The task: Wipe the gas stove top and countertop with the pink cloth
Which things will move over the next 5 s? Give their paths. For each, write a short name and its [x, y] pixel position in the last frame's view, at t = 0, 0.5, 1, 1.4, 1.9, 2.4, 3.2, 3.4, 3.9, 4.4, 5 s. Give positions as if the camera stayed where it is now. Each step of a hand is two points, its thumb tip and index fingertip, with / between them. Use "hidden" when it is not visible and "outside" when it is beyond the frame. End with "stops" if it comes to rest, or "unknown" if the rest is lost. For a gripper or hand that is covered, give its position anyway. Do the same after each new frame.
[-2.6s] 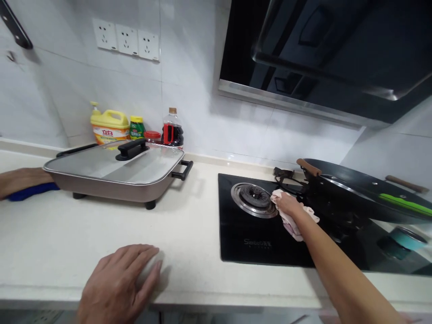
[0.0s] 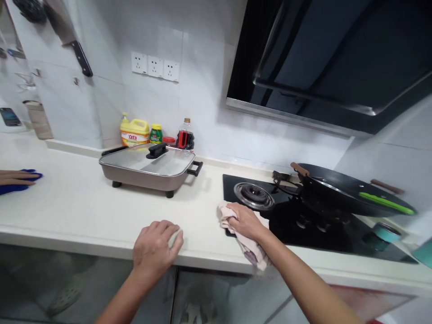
pink cloth: [245, 236] [226, 251] [270, 273] [304, 257] [275, 256] [225, 258] [310, 253] [311, 256] [246, 252] [235, 258] [281, 265]
left hand: [178, 231]/[179, 232] [180, 234]/[179, 233] [178, 240]/[181, 232] [181, 241]/[182, 232] [181, 248]/[183, 236] [179, 246]/[181, 235] [178, 247]/[181, 236] [179, 247]/[182, 237] [180, 245]/[182, 235] [178, 249]/[183, 237] [182, 247]/[183, 237]
right hand: [230, 218]/[224, 213] [202, 242]/[200, 234] [263, 249]/[261, 243] [301, 230]/[305, 228] [269, 231]/[271, 229] [213, 227]/[213, 225] [329, 237]/[330, 226] [321, 234]/[317, 226] [233, 247]/[237, 231] [228, 265]/[230, 242] [276, 252]/[279, 241]

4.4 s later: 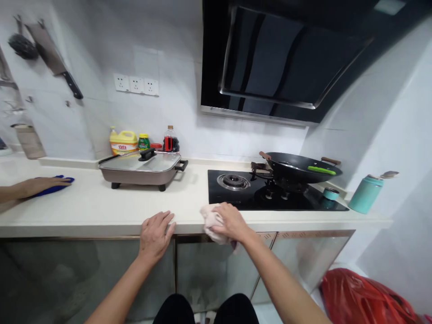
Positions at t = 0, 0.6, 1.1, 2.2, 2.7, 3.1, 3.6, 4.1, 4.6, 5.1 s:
pink cloth: [216, 224] [252, 226] [197, 232] [230, 224] [177, 227] [162, 228] [144, 229] [207, 227] [143, 234] [165, 224]
left hand: [172, 223]/[175, 216] [174, 222]/[175, 217] [191, 231]/[189, 212] [240, 241]/[247, 222] [178, 248]/[184, 230] unknown
right hand: [211, 229]/[212, 214] [248, 217]/[251, 210] [193, 212]/[188, 207] [253, 207]/[251, 206] [254, 208]/[251, 206] [253, 210]/[251, 207] [253, 211]/[252, 207] [253, 210]/[252, 207] [252, 211]/[250, 207] [261, 207]/[263, 204]

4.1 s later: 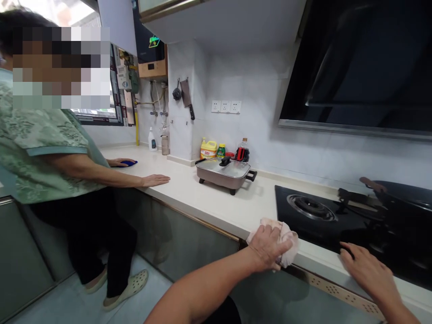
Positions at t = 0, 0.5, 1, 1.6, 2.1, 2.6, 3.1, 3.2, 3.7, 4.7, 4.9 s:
pink cloth: [275, 241] [220, 221] [235, 221] [258, 194] [271, 200] [258, 235] [252, 203] [255, 201] [272, 222] [295, 221] [310, 226]
left hand: [279, 267]/[290, 240] [224, 228]/[229, 206] [252, 218]/[251, 206] [267, 188]/[263, 185] [281, 195]/[277, 193] [272, 227]/[274, 219] [262, 198]/[258, 192] [265, 195]/[262, 191] [280, 211]/[281, 209] [312, 214]/[310, 214] [335, 223]/[331, 222]
right hand: [343, 250]/[339, 245] [342, 250]/[337, 243] [358, 251]/[362, 248] [356, 255]/[363, 249] [355, 249]/[362, 246] [355, 252]/[361, 246] [356, 251]/[361, 247] [355, 250]/[361, 247] [355, 248]/[358, 245] [383, 246]/[375, 248] [382, 246]/[373, 252]

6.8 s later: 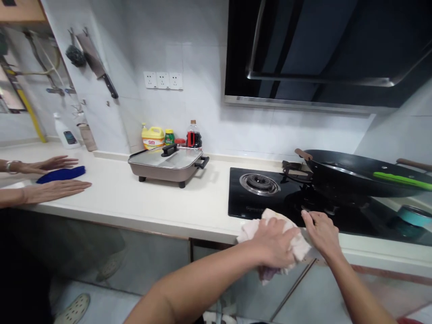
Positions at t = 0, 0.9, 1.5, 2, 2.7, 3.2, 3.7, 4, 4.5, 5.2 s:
pink cloth: [273, 243] [202, 231] [181, 225] [235, 234] [263, 251] [230, 228] [295, 238] [344, 247] [421, 255] [351, 218]
left hand: [296, 257]/[299, 232] [197, 251]/[209, 228] [170, 241]/[185, 222] [235, 242]/[246, 229] [261, 258]/[272, 227] [228, 210]/[229, 204] [230, 209]/[227, 212] [235, 215]/[230, 218] [235, 218]/[231, 218] [236, 220]/[231, 218]
right hand: [304, 213]/[303, 218] [303, 215]/[303, 219] [299, 216]/[300, 219] [299, 216]/[301, 220] [270, 252]/[273, 227] [225, 238]/[225, 217] [302, 247]/[301, 233] [346, 254]/[349, 238] [424, 255]/outside [345, 216]/[351, 213]

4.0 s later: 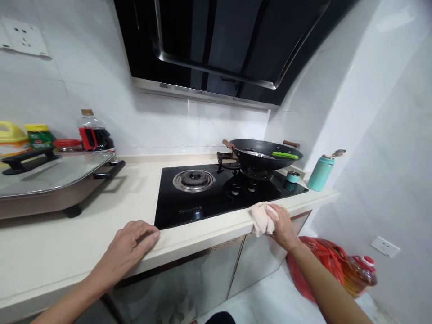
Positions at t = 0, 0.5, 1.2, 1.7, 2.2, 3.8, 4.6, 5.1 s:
pink cloth: [263, 219] [298, 206] [265, 193] [221, 210] [191, 233] hidden [222, 185] [205, 196]
left hand: [160, 235]/[158, 239] [162, 237]/[160, 238] [164, 239]/[160, 237] [160, 236]/[161, 234] [157, 238]/[157, 235] [144, 267]/[158, 238] [148, 268]/[159, 239] [150, 267]/[157, 241]
right hand: [265, 224]/[265, 210] [299, 205]/[302, 193] [261, 194]/[265, 189] [216, 215]/[215, 207] [191, 238]/[198, 233] unknown

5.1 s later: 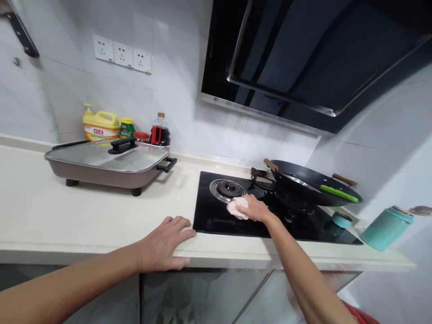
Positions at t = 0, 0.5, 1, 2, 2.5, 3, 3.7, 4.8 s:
pink cloth: [238, 208] [231, 227] [291, 233] [274, 237] [269, 245] [215, 223] [262, 237] [271, 236]
right hand: [237, 207]/[242, 201] [229, 228]/[237, 219] [291, 234]/[293, 228] [281, 222]/[277, 221] [237, 231]/[237, 221] [220, 193]/[215, 197] [289, 229]/[289, 235] [276, 218]/[273, 216]

